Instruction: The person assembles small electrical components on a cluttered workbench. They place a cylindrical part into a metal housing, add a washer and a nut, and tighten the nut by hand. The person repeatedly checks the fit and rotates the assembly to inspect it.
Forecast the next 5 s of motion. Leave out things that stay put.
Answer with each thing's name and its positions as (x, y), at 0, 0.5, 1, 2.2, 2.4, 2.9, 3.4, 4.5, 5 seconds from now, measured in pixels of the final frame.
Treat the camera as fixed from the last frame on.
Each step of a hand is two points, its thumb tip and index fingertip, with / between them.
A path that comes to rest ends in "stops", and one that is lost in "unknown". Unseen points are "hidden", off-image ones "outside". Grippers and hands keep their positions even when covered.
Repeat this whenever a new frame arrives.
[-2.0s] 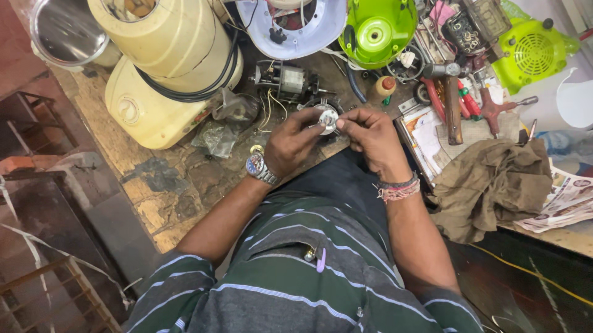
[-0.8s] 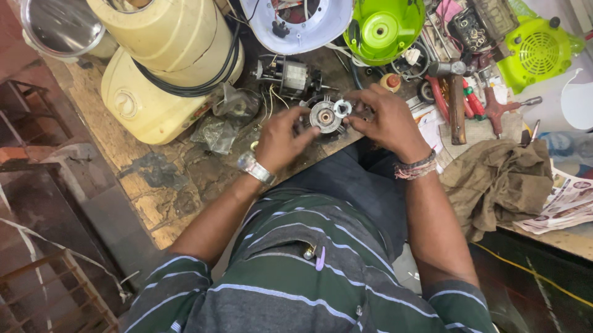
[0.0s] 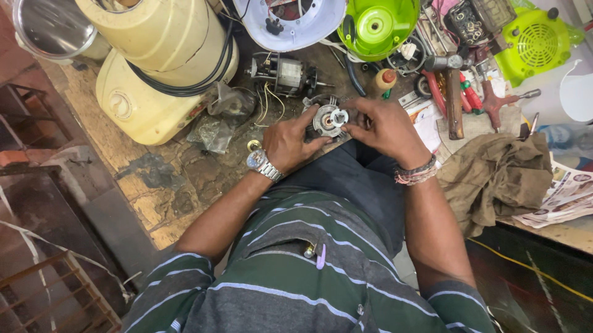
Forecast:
small silver retaining washer: (339, 117) (330, 121) (329, 120) (323, 113) (322, 111) (322, 111) (322, 110) (322, 109) (326, 103)
left hand: (330, 142)/(317, 106) (329, 141)/(317, 105) (328, 141)/(317, 104) (318, 134)/(317, 115) (318, 132)/(317, 115) (317, 132)/(320, 114) (316, 129)/(321, 111) (312, 125)/(319, 103) (316, 106)/(317, 102)
right hand: (346, 129)/(344, 108) (337, 132)/(334, 111) (339, 132)/(337, 106) (338, 129)/(332, 118) (339, 128)/(332, 117) (338, 128)/(331, 116) (339, 126)/(331, 115) (345, 125)/(343, 104) (339, 106)/(338, 91)

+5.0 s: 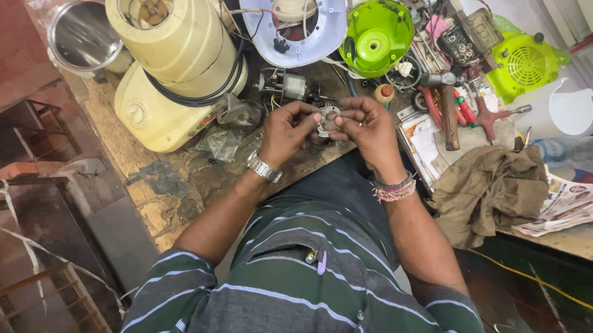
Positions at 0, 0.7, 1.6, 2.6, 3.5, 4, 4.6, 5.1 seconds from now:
left hand: (319, 118)/(320, 115) (321, 121)/(319, 104) (316, 120)/(309, 104) (300, 117)/(294, 105) (282, 163)/(277, 159) (284, 143)/(283, 135) (290, 142)/(284, 145) (287, 145)/(284, 142)
right hand: (341, 118)/(340, 104) (341, 121)/(340, 112) (334, 129)/(343, 102) (331, 135)/(326, 93) (369, 138)/(370, 130) (368, 146)/(371, 139) (340, 172)/(340, 163) (321, 181)/(320, 170)

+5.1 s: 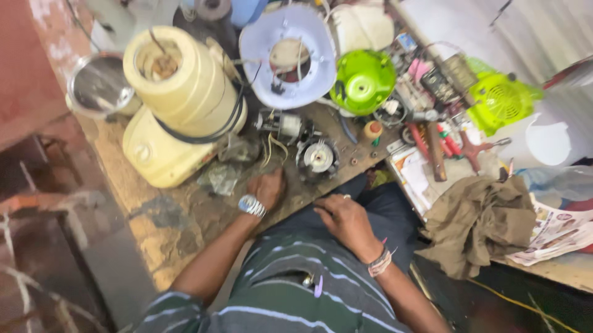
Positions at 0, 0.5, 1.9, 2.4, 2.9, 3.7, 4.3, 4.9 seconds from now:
left hand: (285, 176)/(282, 174) (299, 167)/(299, 161) (303, 165)/(302, 173) (306, 173)/(307, 176) (310, 175)/(312, 175) (313, 168)/(312, 172) (309, 157)/(310, 171) (312, 158)/(312, 172)
right hand: (318, 211)/(317, 201) (312, 177)/(306, 163) unknown

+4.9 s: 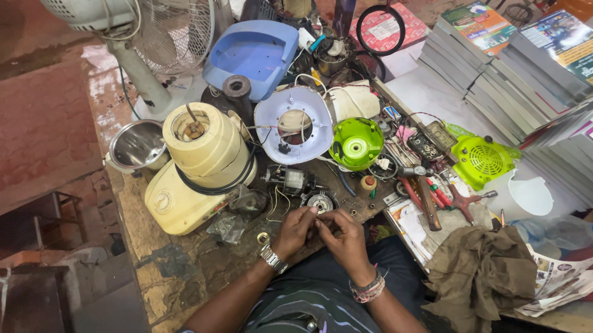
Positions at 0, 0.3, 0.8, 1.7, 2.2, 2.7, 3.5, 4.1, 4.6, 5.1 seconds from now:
left hand: (315, 210)/(315, 224) (315, 212)/(317, 218) (303, 196)/(303, 190) (315, 199)/(324, 184) (313, 203)/(326, 188) (318, 199)/(323, 191) (321, 200)/(321, 197) (314, 204)/(325, 194) (320, 221)/(319, 199) (321, 222)/(321, 196)
right hand: (319, 224)/(322, 217) (322, 221)/(324, 215) (342, 211)/(344, 204) (342, 217)/(343, 210) stops

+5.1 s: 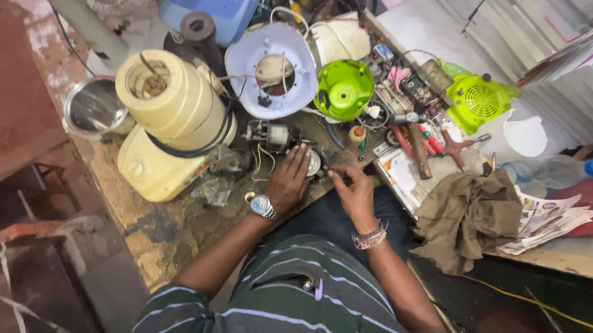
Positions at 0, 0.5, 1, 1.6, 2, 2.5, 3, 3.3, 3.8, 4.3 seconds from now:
round metal motor housing: (312, 163) (308, 151) (312, 146) (321, 148) (329, 148) (323, 150) (319, 149) (323, 153) stops
left hand: (310, 177)/(309, 151) (277, 141)/(289, 137) (287, 138)/(301, 136) (297, 143)/(311, 145) (304, 149)/(316, 151) (298, 153)/(312, 153) (294, 152)/(308, 151) (298, 156)/(310, 153) (301, 158)/(312, 156) (301, 160)/(311, 156)
right hand: (331, 173)/(333, 168) (362, 162)/(363, 158) (343, 156)/(340, 149) (327, 155)/(330, 148) (320, 149)/(331, 131) (322, 159)/(331, 139) (335, 158)/(337, 150) (328, 159)/(333, 149) (323, 156)/(331, 137) (321, 158)/(330, 138)

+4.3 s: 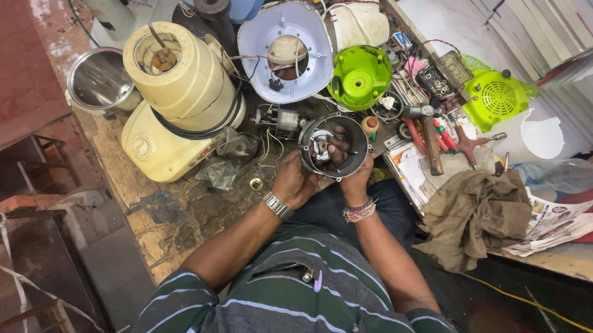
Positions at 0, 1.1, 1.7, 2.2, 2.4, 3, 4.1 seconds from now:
round metal motor housing: (334, 145) (329, 141) (326, 139) (330, 141) (331, 140) (326, 135) (310, 152)
brown cloth rag: (474, 216) (474, 216) (474, 216) (474, 216) (474, 216) (474, 216) (426, 149)
left hand: (308, 148)/(319, 145) (304, 145)/(316, 141) (302, 147)/(312, 141) (306, 148)/(315, 141) (306, 148)/(315, 142) (296, 138)/(306, 129) (370, 185)/(372, 141)
right hand: (329, 147)/(340, 128) (326, 148)/(331, 140) (328, 153)/(327, 145) (328, 152)/(337, 135) (329, 150)/(337, 135) (336, 147)/(342, 134) (440, 181)/(472, 155)

